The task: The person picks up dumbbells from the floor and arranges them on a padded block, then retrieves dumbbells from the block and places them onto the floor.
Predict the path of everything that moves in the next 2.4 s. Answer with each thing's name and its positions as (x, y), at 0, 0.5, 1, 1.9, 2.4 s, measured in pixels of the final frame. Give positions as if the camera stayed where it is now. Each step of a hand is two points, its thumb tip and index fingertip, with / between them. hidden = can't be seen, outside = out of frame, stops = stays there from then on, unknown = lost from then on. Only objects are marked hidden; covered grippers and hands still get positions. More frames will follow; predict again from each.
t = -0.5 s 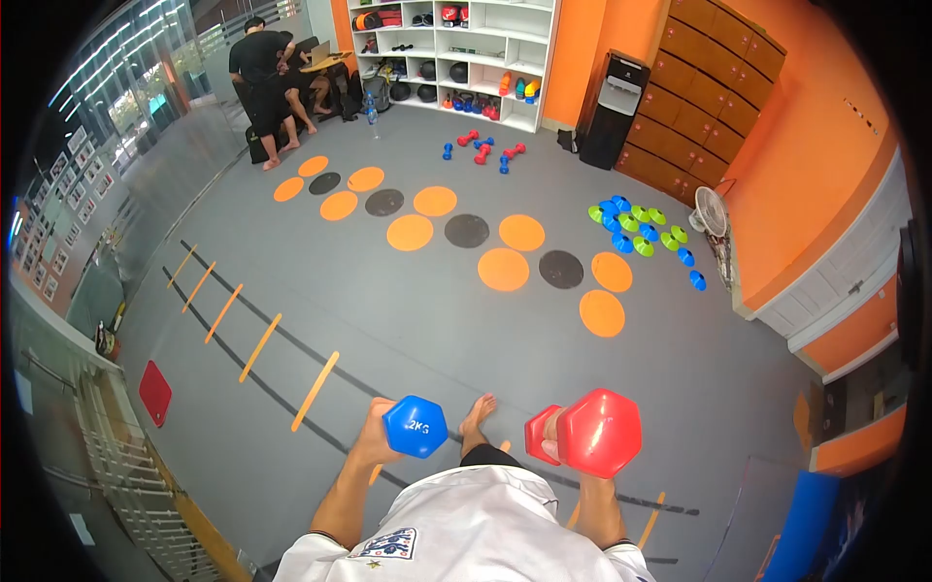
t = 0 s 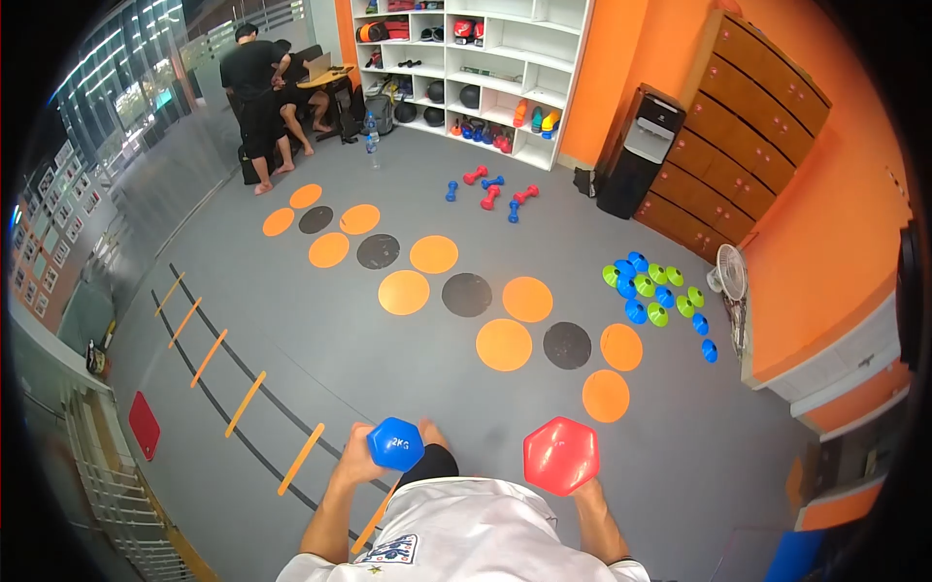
blue 2 kg dumbbell: (392, 445) (391, 243) (417, 161) (439, 119) (452, 164)
red dumbbell: (561, 455) (507, 246) (487, 167) (494, 121) (484, 173)
left hand: (399, 453)/(389, 452) (392, 248)/(386, 247) (420, 164)/(415, 166) (445, 120)/(443, 119) (457, 165)/(456, 164)
right hand: (535, 469)/(547, 453) (493, 254)/(505, 248) (481, 171)/(490, 171) (488, 122)/(491, 121) (481, 172)/(484, 173)

